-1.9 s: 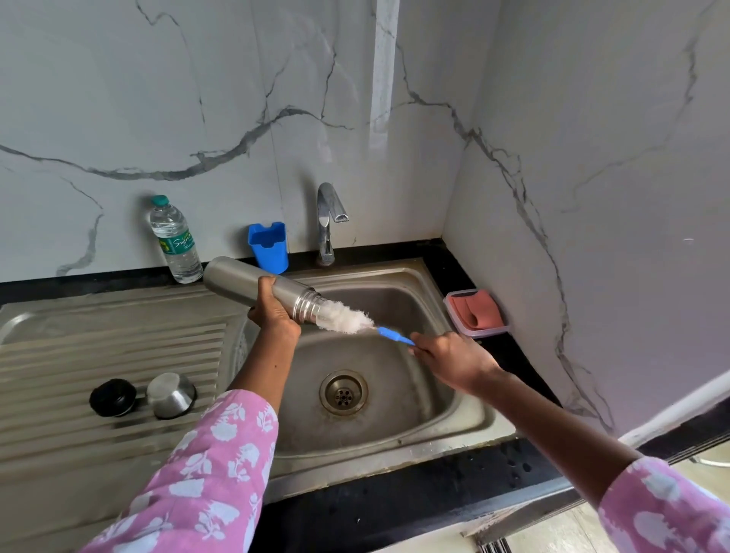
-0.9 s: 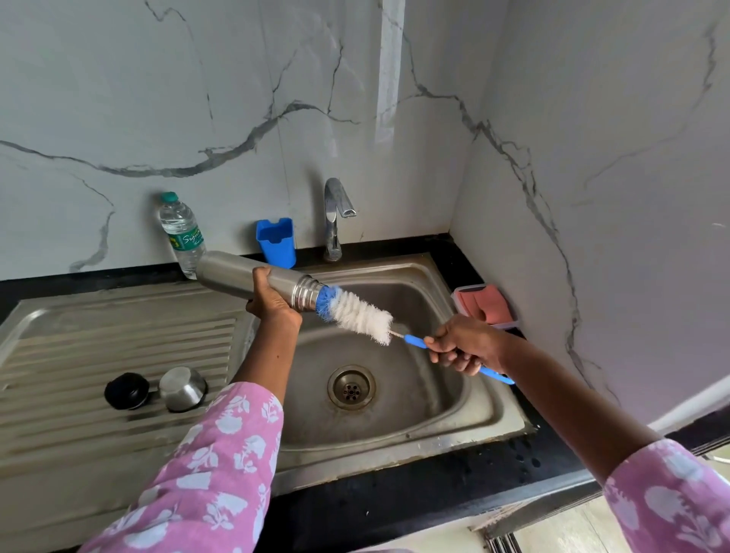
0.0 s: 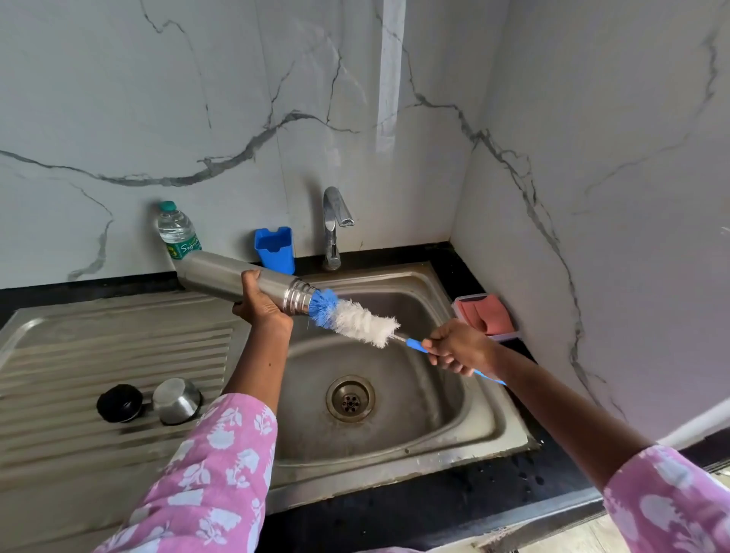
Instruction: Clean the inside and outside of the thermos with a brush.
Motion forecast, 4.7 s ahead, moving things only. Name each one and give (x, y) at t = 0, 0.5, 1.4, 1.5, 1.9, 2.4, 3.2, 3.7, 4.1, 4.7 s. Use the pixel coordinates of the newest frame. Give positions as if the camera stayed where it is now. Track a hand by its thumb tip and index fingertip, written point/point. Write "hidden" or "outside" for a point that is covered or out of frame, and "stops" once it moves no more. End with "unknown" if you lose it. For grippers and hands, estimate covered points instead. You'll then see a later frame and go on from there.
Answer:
stainless steel thermos: (244, 283) (239, 288) (240, 286) (240, 285) (234, 295) (226, 327) (223, 336) (223, 338) (217, 336) (218, 329)
blue and white bottle brush: (383, 332) (382, 324) (381, 334) (382, 334) (389, 314) (386, 352) (389, 339) (387, 356) (386, 343) (387, 348)
left hand: (261, 267)/(254, 287) (259, 273)/(249, 294) (256, 272)/(247, 291) (257, 271)/(247, 290) (252, 279)/(245, 300) (243, 310)/(238, 330) (236, 311)/(233, 335) (241, 316)/(226, 340) (238, 316)/(219, 340) (238, 312)/(229, 332)
right hand: (420, 344)/(436, 357) (437, 333)/(429, 330) (415, 349)/(421, 363) (419, 349)/(421, 364) (423, 313)/(430, 317) (411, 354)/(427, 371) (415, 335)/(426, 345) (410, 362)/(431, 374) (413, 357)/(415, 344) (407, 358)/(422, 363)

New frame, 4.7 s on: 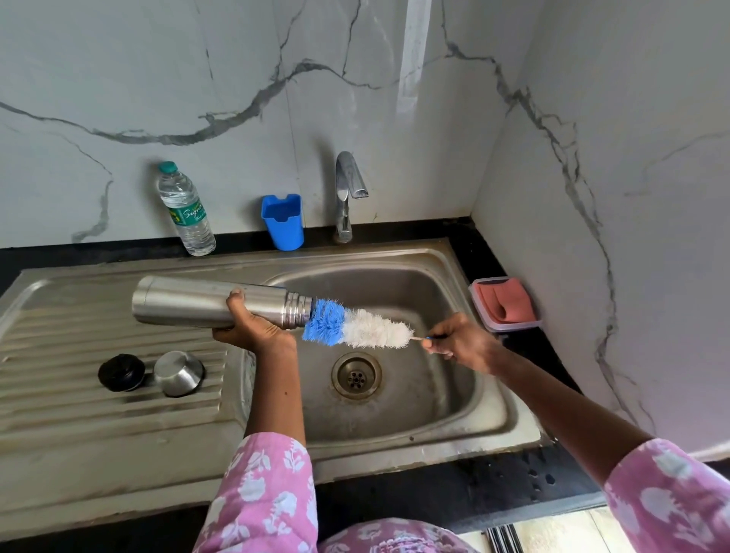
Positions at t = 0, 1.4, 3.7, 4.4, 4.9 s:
stainless steel thermos: (220, 304) (230, 282) (221, 286) (242, 285) (247, 281)
blue and white bottle brush: (398, 334) (405, 335) (436, 303) (428, 325) (425, 317)
left hand: (241, 287)/(232, 307) (244, 266)/(238, 288) (238, 251)/(241, 272) (284, 252)/(265, 267) (293, 250)/(274, 262)
right hand: (419, 345)/(435, 353) (429, 349)/(444, 365) (470, 322)/(473, 324) (463, 350)/(464, 353) (467, 354)/(463, 340)

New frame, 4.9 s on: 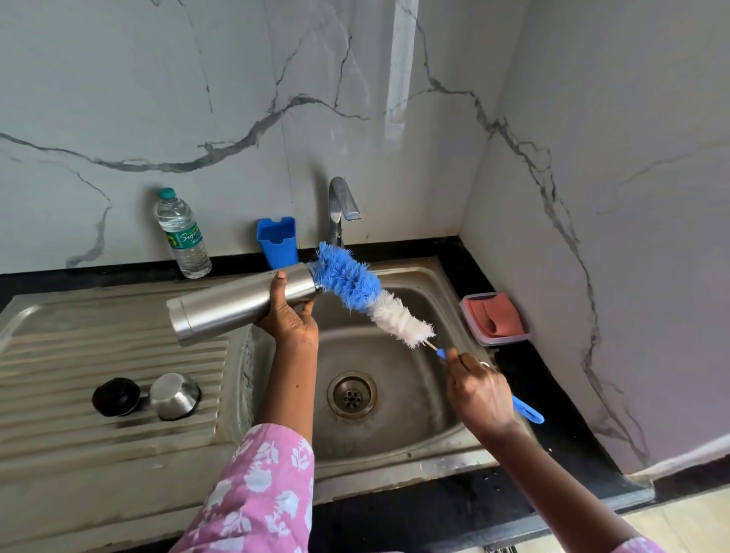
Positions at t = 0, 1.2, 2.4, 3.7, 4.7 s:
stainless steel thermos: (244, 301) (247, 289) (247, 278) (274, 279) (277, 278)
blue and white bottle brush: (417, 332) (422, 329) (431, 333) (431, 321) (427, 315)
left hand: (289, 270)/(270, 282) (294, 265)/(271, 286) (274, 255)/(250, 276) (296, 261)/(270, 278) (296, 267)/(284, 277)
right hand: (460, 367)/(455, 353) (462, 367)/(458, 350) (472, 372)/(470, 360) (475, 364)/(472, 345) (472, 357)/(467, 335)

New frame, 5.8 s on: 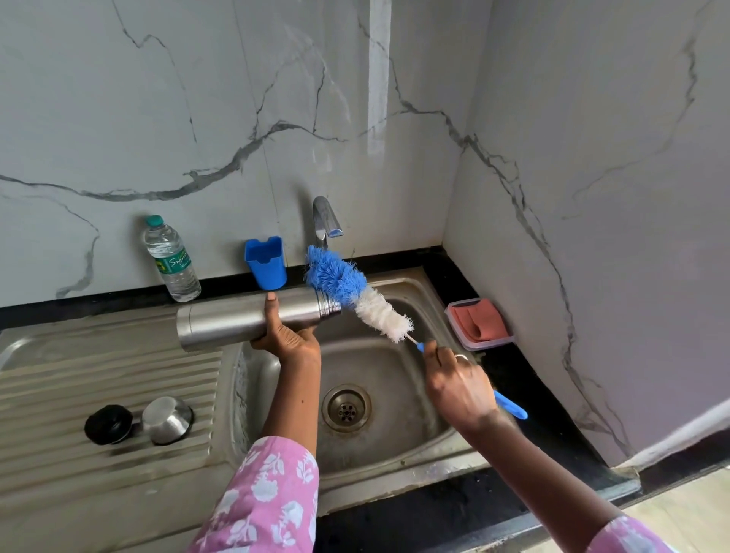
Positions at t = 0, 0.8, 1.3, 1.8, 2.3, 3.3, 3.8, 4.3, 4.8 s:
blue and white bottle brush: (398, 326) (407, 343) (406, 340) (405, 332) (397, 330) (392, 326) (392, 320) stops
right hand: (446, 365)/(439, 343) (462, 381)/(449, 354) (459, 376)/(445, 349) (456, 369)/(444, 342) (443, 367)/(436, 346) (438, 361)/(431, 340) (441, 353)/(435, 347) (443, 354)/(436, 347) (446, 348)/(438, 341)

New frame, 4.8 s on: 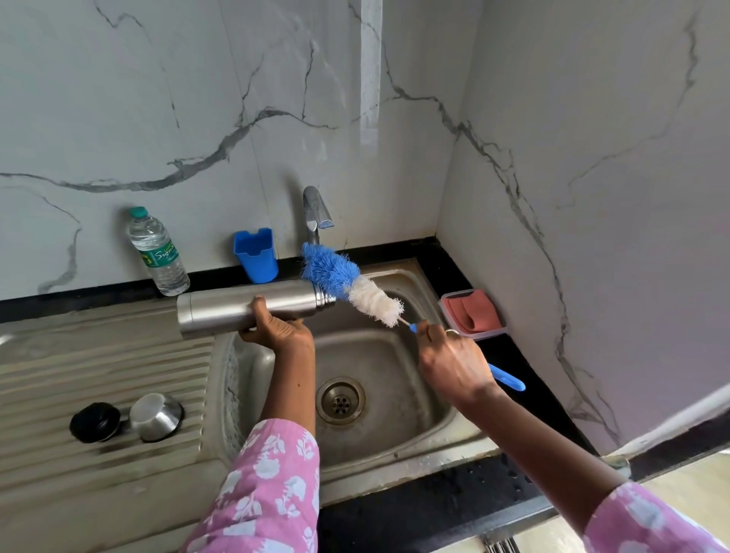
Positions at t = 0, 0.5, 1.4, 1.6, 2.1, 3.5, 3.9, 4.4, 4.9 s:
stainless steel thermos: (254, 307) (260, 303) (285, 325) (297, 335) (307, 343) (309, 349) (304, 352) stops
blue and white bottle brush: (389, 311) (400, 339) (408, 334) (407, 333) (415, 341) (404, 320) (406, 344) (404, 354) (405, 358)
left hand: (264, 291)/(247, 309) (255, 290)/(261, 287) (270, 305)/(304, 305) (283, 313)/(312, 321) (281, 316)/(310, 333) (284, 329)/(327, 344) (283, 332)/(322, 346) (270, 336)/(322, 341) (261, 332)/(308, 341)
right hand: (439, 340)/(431, 333) (445, 352)/(447, 356) (432, 343)/(432, 338) (434, 338)/(434, 334) (441, 340)/(438, 334) (426, 331)/(431, 330) (431, 350)/(434, 349) (426, 365)/(432, 364) (431, 365)/(435, 363)

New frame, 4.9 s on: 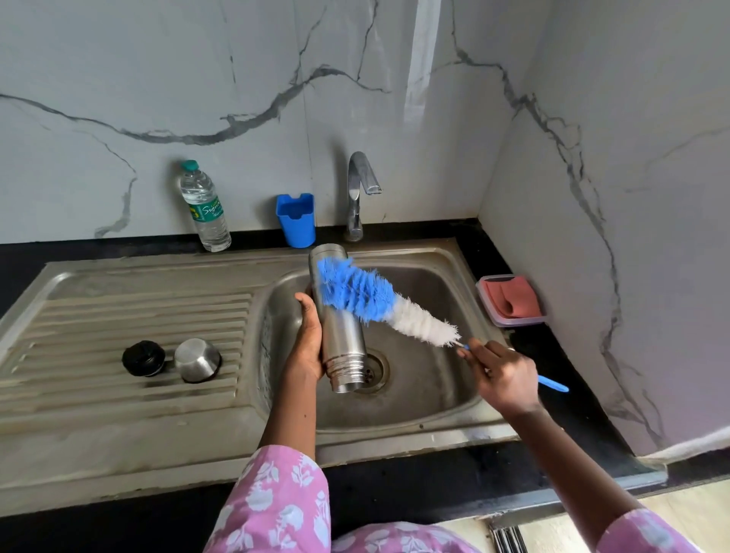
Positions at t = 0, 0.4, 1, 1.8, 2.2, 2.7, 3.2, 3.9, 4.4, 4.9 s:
stainless steel thermos: (338, 318) (343, 318) (338, 308) (314, 305) (323, 301) (323, 307) (331, 301) (353, 311) (356, 314) (359, 313)
blue and white bottle brush: (440, 333) (435, 298) (440, 320) (455, 342) (456, 345) (460, 349) (459, 343) (451, 319) (445, 309) (444, 298)
left hand: (301, 291)/(343, 307) (326, 283)/(328, 278) (299, 283)/(335, 288) (301, 286)/(332, 287) (309, 281)/(338, 285) (301, 293)/(334, 302) (319, 282)/(347, 286) (340, 290)/(355, 298) (346, 280)/(363, 303) (375, 313)/(365, 305)
right hand: (467, 343)/(470, 341) (462, 313)/(466, 312) (466, 333)/(468, 329) (483, 346)/(482, 344) (482, 351)/(481, 349) (486, 357)/(484, 355) (485, 352)/(484, 350) (477, 330)/(479, 329) (470, 319)/(471, 319) (466, 313)/(468, 311)

